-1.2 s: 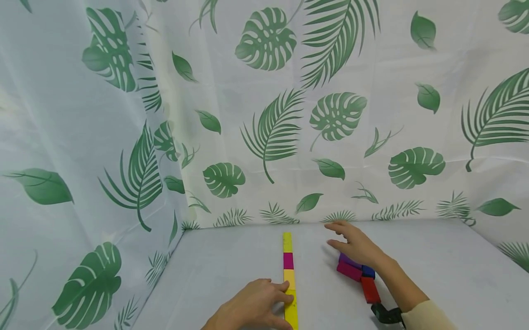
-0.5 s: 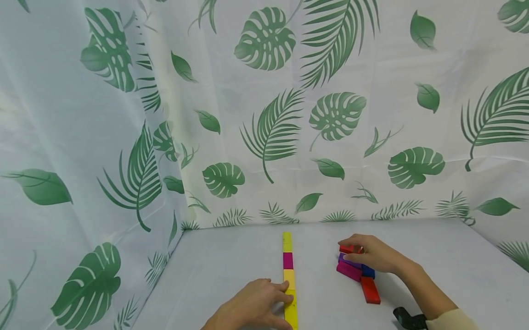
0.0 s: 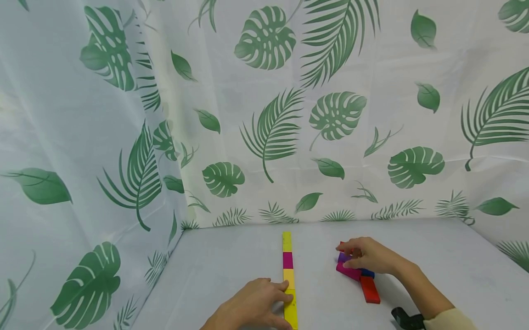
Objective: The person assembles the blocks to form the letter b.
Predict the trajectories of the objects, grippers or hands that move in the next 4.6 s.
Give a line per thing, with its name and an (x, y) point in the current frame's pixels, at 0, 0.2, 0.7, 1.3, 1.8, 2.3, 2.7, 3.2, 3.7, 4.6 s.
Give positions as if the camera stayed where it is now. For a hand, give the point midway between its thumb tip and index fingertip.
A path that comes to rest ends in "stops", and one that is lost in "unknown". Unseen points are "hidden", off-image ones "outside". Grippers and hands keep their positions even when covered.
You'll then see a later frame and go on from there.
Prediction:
magenta block: (348, 271) (348, 271) (347, 271) (344, 272) (335, 271) (332, 270) (325, 269) (320, 269) (313, 269) (307, 270)
right hand: (348, 258) (349, 262) (352, 267) (349, 271) (341, 271) (337, 272) (331, 271) (327, 272) (321, 273) (316, 272)

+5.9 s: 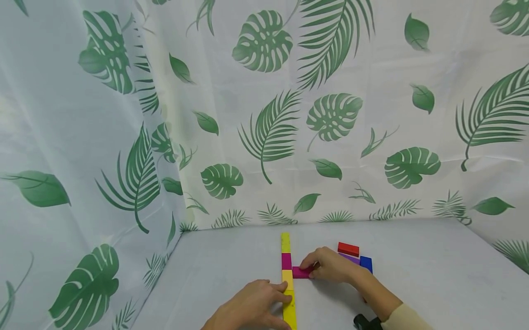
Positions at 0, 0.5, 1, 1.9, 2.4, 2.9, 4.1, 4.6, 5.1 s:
right hand: (313, 274) (311, 274) (311, 274) (310, 271) (310, 271) (310, 265) (348, 250) (348, 256) (348, 260)

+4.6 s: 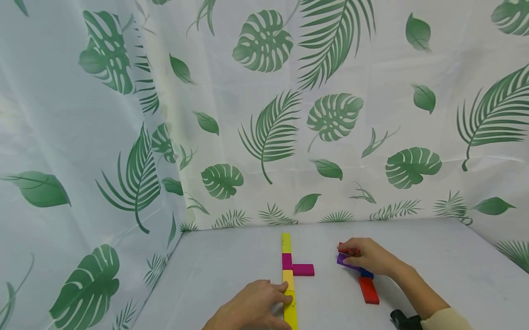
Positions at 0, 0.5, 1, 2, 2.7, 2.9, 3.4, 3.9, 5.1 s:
purple block: (347, 261) (347, 262) (346, 262) (337, 266) (332, 269) (331, 270) (329, 271) (327, 273) (326, 275)
right hand: (349, 256) (349, 260) (349, 261) (342, 266) (336, 267) (334, 268) (333, 270) (331, 270) (329, 273)

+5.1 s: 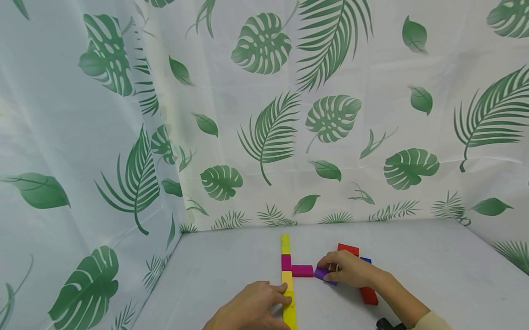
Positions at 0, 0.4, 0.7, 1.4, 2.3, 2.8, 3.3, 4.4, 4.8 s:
right hand: (328, 274) (328, 274) (328, 274) (328, 275) (327, 274) (333, 267) (353, 259) (372, 286) (370, 288)

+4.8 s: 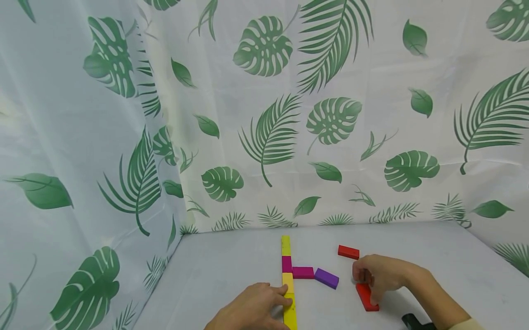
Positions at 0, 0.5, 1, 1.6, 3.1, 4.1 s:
red block: (366, 297) (364, 297) (356, 293) (349, 291) (348, 295) (347, 298)
right hand: (371, 290) (370, 295) (363, 291) (357, 290) (357, 293) (356, 296)

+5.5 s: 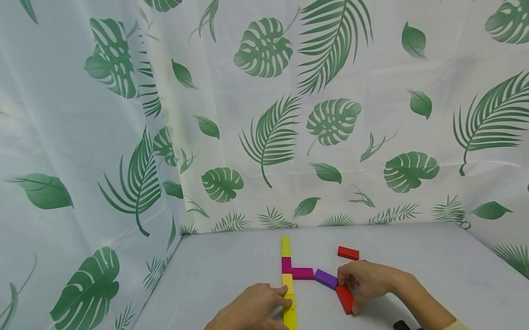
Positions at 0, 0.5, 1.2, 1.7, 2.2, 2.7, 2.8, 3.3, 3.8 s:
right hand: (355, 297) (355, 297) (353, 293) (348, 261) (350, 251) (352, 253) (353, 253) (353, 259) (352, 265)

